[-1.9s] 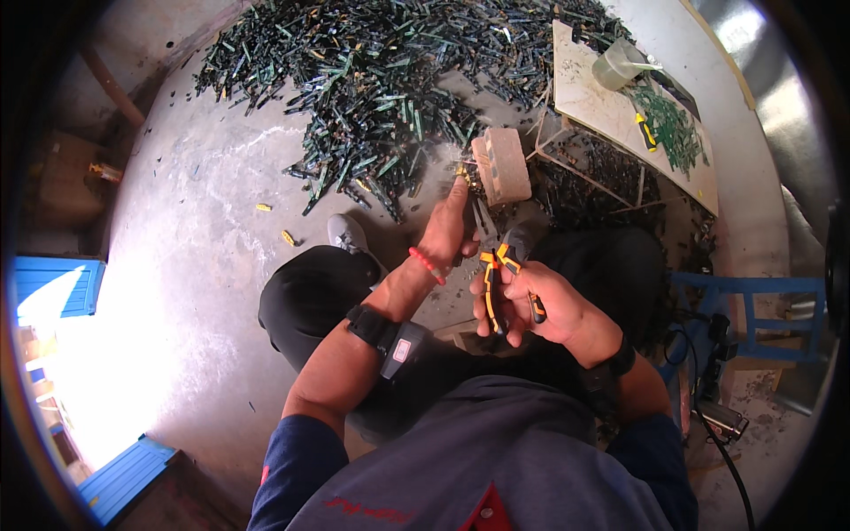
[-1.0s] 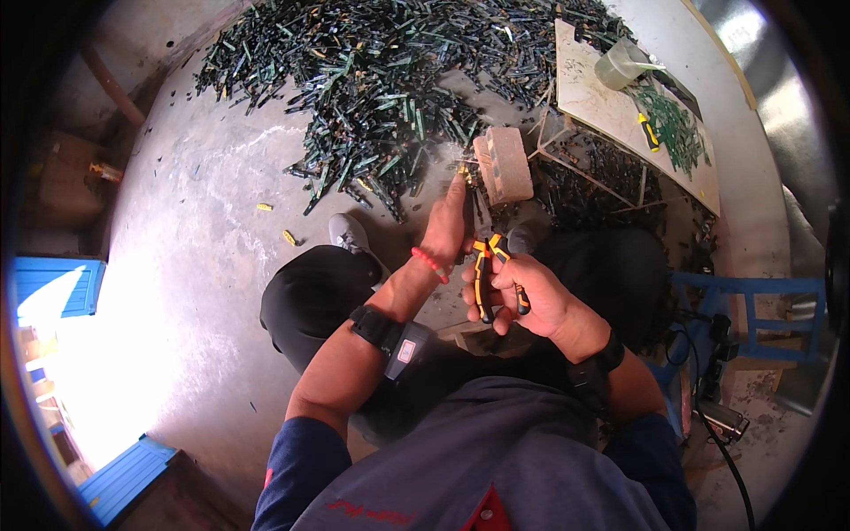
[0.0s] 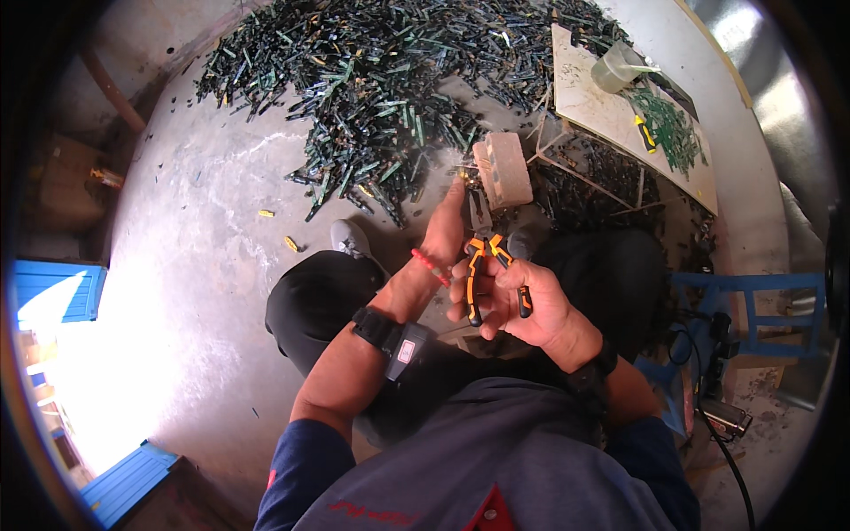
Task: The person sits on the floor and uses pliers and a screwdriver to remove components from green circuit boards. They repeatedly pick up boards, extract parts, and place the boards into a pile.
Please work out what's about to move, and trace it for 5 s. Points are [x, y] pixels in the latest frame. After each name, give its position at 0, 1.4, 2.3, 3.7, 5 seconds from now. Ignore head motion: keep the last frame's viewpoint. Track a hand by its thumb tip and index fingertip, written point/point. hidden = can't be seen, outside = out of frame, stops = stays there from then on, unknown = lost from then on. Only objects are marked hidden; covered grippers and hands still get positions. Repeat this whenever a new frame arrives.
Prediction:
orange and black long-nose pliers: [486, 246] [475, 254] [482, 248] [482, 254] [542, 186]
narrow dark green circuit board: [467, 210] [460, 204] [462, 204] [465, 204] [489, 228]
left hand: [458, 174]/[494, 190] [449, 172]/[478, 204] [452, 166]/[488, 192] [454, 173]/[483, 202] [477, 196]/[494, 237]
right hand: [507, 273]/[461, 270] [488, 288]/[447, 280] [502, 280]/[451, 269] [493, 276]/[458, 280] [526, 195]/[515, 203]

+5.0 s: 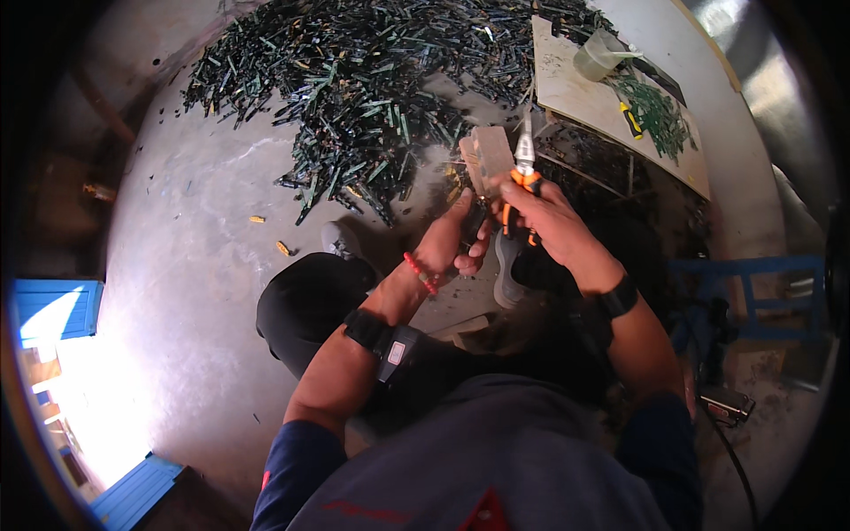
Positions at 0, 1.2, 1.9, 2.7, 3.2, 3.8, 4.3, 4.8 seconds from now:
orange and black long-nose pliers: [525, 177] [514, 183] [512, 183] [513, 183] [509, 197] [503, 193] [507, 191] [512, 189]
narrow dark green circuit board: [474, 222] [479, 235] [477, 238] [478, 238] [478, 244] [479, 249] stops
left hand: [460, 190]/[480, 231] [480, 204]/[487, 243] [477, 205]/[488, 235] [479, 205]/[488, 241] [483, 213]/[487, 247] [482, 214]/[489, 246] [487, 215]/[493, 245] [488, 214]/[500, 241]
right hand: [509, 186]/[499, 195] [493, 197]/[494, 200] [492, 195]/[489, 195] [491, 195]/[491, 200] [490, 206]/[490, 204] [486, 208]/[488, 206] [492, 209]/[490, 204] [495, 204]/[494, 199]

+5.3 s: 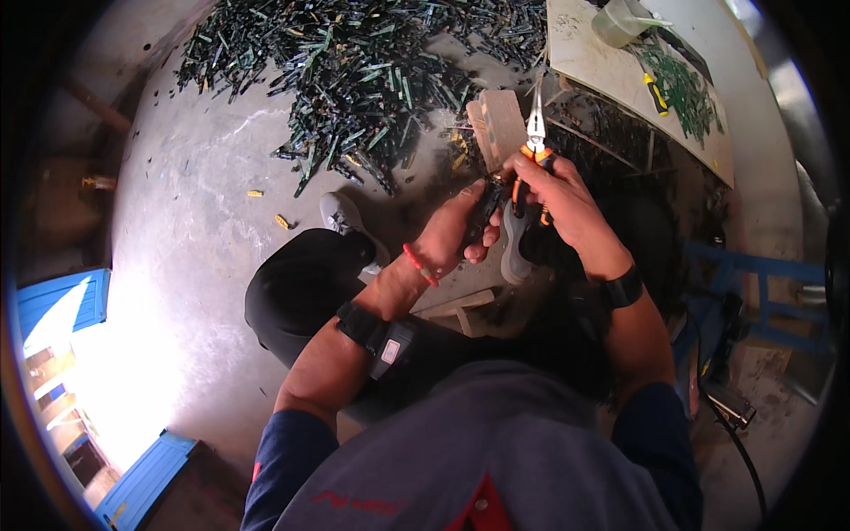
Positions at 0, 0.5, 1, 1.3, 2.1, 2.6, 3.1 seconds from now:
orange and black long-nose pliers: [535, 153] [526, 261] [521, 252] [526, 248] [540, 243] [539, 246] [498, 245]
narrow dark green circuit board: [485, 210] [476, 203] [482, 210] [490, 202] [496, 200] [493, 203] [468, 198]
left hand: [477, 180]/[498, 214] [469, 170]/[487, 209] [478, 177]/[487, 220] [487, 181]/[488, 222] [488, 194]/[481, 218] [486, 191]/[478, 222] [456, 176]/[473, 211]
right hand: [521, 163]/[512, 175] [525, 278]/[507, 280] [522, 266]/[505, 278] [528, 259]/[511, 278] [542, 254]/[536, 275] [551, 256]/[535, 269] [516, 247]/[485, 263]

